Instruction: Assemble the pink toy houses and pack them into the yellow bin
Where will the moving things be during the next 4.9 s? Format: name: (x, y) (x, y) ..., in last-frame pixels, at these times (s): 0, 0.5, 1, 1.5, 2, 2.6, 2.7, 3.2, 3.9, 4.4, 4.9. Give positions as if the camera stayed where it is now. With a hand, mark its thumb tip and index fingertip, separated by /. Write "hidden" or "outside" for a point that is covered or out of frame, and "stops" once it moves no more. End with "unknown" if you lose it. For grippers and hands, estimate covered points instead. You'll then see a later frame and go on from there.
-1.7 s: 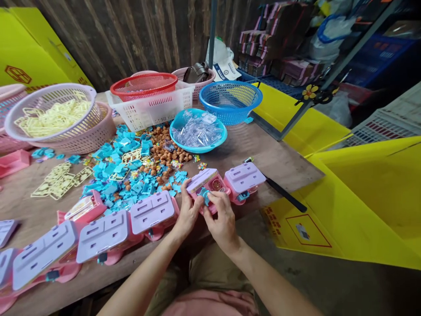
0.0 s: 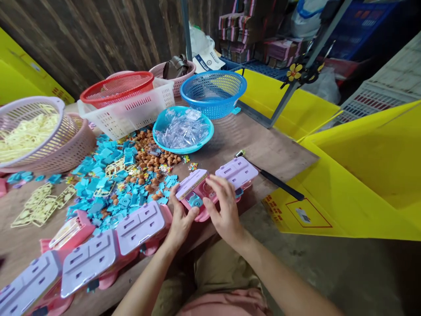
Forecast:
pink toy house with purple roof: (195, 193) (191, 197) (190, 198) (194, 197) (200, 200) (183, 204) (190, 201) (199, 196) stops
pink toy house with purple roof: (143, 230) (143, 230) (143, 230) (143, 230) (143, 230) (143, 230) (143, 230) (143, 230) (148, 227) (153, 224) (150, 217)
small blue plastic piece: (195, 201) (188, 205) (189, 206) (191, 206) (198, 214) stops
small blue plastic piece: hidden hidden hidden hidden hidden hidden hidden hidden (141, 250) (150, 236) (145, 230)
left hand: (195, 204)/(178, 184) (191, 208)/(175, 187) (190, 208)/(174, 188) (196, 212)/(177, 190) (190, 230)/(172, 198) (132, 208)/(138, 203) (126, 203)/(132, 197) (129, 197)/(133, 195) (145, 245)/(151, 213) (143, 225)/(144, 210) (145, 226)/(141, 209)
right hand: (203, 201)/(201, 184) (194, 199)/(195, 173) (193, 201)/(195, 178) (199, 205)/(203, 190) (210, 208)/(215, 186) (146, 206)/(134, 202) (150, 202)/(143, 198) (139, 199)/(140, 195) (154, 237)/(156, 221) (162, 235)/(164, 217) (154, 235)/(154, 230)

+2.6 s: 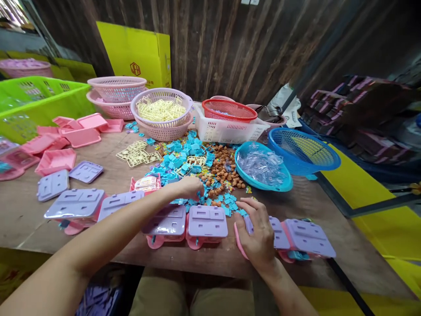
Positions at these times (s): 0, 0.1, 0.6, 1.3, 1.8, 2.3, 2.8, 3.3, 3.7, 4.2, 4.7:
pink toy house with purple roof: (207, 226) (207, 226) (207, 226) (211, 225) (224, 228) (224, 221) stops
small blue plastic piece: hidden hidden hidden (238, 243) (229, 236) (224, 229) (222, 226) (219, 225) (219, 224) (219, 222) (219, 227)
left hand: (195, 198)/(200, 198) (195, 192)/(200, 190) (201, 189)/(203, 190) (201, 238)/(217, 216) (217, 223)/(214, 210) (216, 225)/(211, 207) (213, 220)/(211, 205) (224, 233)/(209, 203) (226, 234)/(210, 202) (222, 228)/(209, 201) (225, 232)/(212, 202)
right hand: (239, 214)/(235, 204) (237, 211)/(233, 204) (231, 202)/(228, 199) (239, 244)/(232, 229) (230, 244)/(233, 229) (220, 238)/(225, 234) (222, 234)/(221, 227) (221, 236)/(224, 235) (221, 236)/(223, 234) (221, 234)/(222, 236) (223, 221)/(235, 199)

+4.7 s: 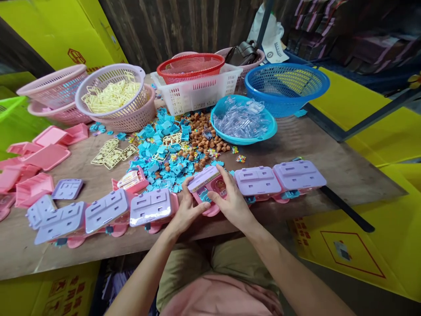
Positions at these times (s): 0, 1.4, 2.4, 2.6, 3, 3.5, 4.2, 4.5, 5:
pink toy house with purple roof: (152, 210) (152, 210) (158, 208) (162, 207) (162, 211) (162, 212) (157, 212) (157, 209) (156, 209)
small blue plastic piece: (205, 197) (213, 210) stops
small blue plastic piece: hidden hidden (189, 223) (187, 229) (189, 227) (194, 227) (152, 227) (151, 221) (152, 219)
left hand: (209, 201)/(194, 176) (173, 167)/(168, 167) (153, 217)/(154, 191) (162, 213)/(153, 195) (155, 215)/(150, 197) (142, 220)/(146, 197) (137, 221)/(144, 201) (142, 218)/(145, 200) (147, 226)/(146, 199)
right hand: (208, 190)/(214, 165) (227, 195)/(226, 181) (187, 224)/(186, 214) (188, 232)/(183, 217) (197, 227)/(185, 218) (197, 232)/(195, 213) (153, 233)/(155, 227) (151, 227)/(151, 223) (150, 227)/(150, 225)

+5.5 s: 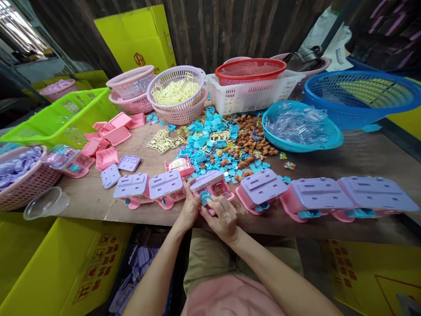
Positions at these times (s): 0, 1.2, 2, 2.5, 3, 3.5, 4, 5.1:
pink toy house with purple roof: (211, 190) (211, 189) (209, 191) (213, 193) (213, 195) (218, 195) stops
pink toy house with purple roof: (166, 189) (166, 189) (166, 189) (166, 189) (166, 189) (166, 189) (166, 189) (171, 200)
small blue plastic piece: (205, 197) (204, 192) (204, 196) (208, 202) (208, 204) (211, 211) stops
left hand: (196, 193)/(195, 178) (205, 196)/(193, 177) (207, 196)/(194, 178) (213, 208)/(199, 185) (214, 208)/(200, 185) (209, 218)/(214, 189) (200, 157)/(204, 159) (170, 204)/(171, 183)
right hand: (204, 205)/(205, 204) (215, 193)/(220, 176) (209, 191)/(221, 170) (212, 198)/(225, 175) (212, 197)/(226, 177) (231, 204)/(229, 180) (221, 152)/(217, 150) (176, 224)/(174, 215)

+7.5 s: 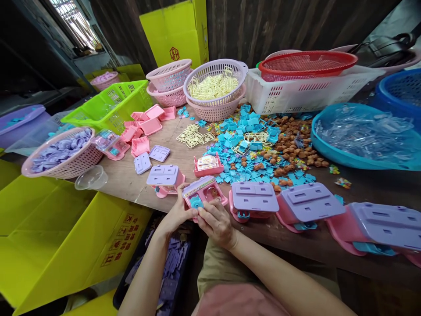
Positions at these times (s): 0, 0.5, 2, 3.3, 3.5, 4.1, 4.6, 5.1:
pink toy house with purple roof: (164, 179) (164, 179) (164, 179) (164, 179) (164, 179) (163, 184) (157, 189) (155, 187)
small blue plastic piece: hidden hidden hidden (199, 175) (185, 180) (168, 197) (159, 192) (154, 192)
left hand: (198, 210)/(191, 183) (191, 201)/(191, 182) (199, 207)/(192, 185) (197, 157)/(204, 153) (180, 171)/(183, 164) (163, 188)/(160, 171) (145, 189)/(150, 185) (146, 191)/(149, 186)
right hand: (199, 214)/(195, 212) (198, 217)/(193, 216) (203, 203)/(209, 180) (203, 179)/(201, 183) (183, 186)/(190, 191) (161, 201)/(162, 194) (162, 197)/(158, 183) (156, 195)/(155, 194)

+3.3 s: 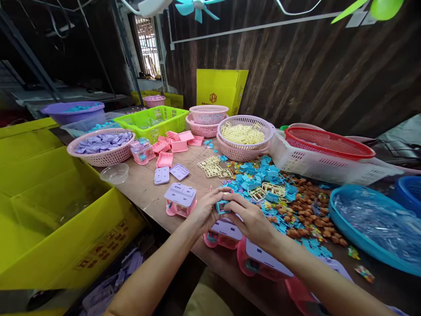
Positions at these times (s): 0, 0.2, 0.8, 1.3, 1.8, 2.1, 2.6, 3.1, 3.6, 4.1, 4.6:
pink toy house with purple roof: (180, 199) (180, 199) (178, 201) (173, 205) (171, 202) (172, 201) (175, 200) (177, 199) (179, 198) stops
small blue plastic piece: (222, 207) (210, 207) (183, 217) (173, 209) (169, 206) (168, 204) (173, 203) stops
left hand: (225, 190)/(229, 188) (210, 198)/(212, 192) (177, 206)/(178, 188) (163, 201)/(165, 198) (162, 203)/(164, 198) (161, 203)/(164, 199) (170, 204)/(165, 196) (173, 206)/(165, 194) (167, 200)/(166, 195) (172, 204)/(168, 192) (167, 198)/(168, 193)
right hand: (226, 213)/(223, 215) (206, 212)/(212, 220) (177, 219)/(177, 212) (175, 214)/(175, 199) (170, 210)/(169, 209) (170, 210)/(167, 209) (173, 209)/(173, 210) (173, 211)/(169, 211) (173, 212)/(171, 214) (173, 211)/(169, 212) (174, 209)/(172, 211)

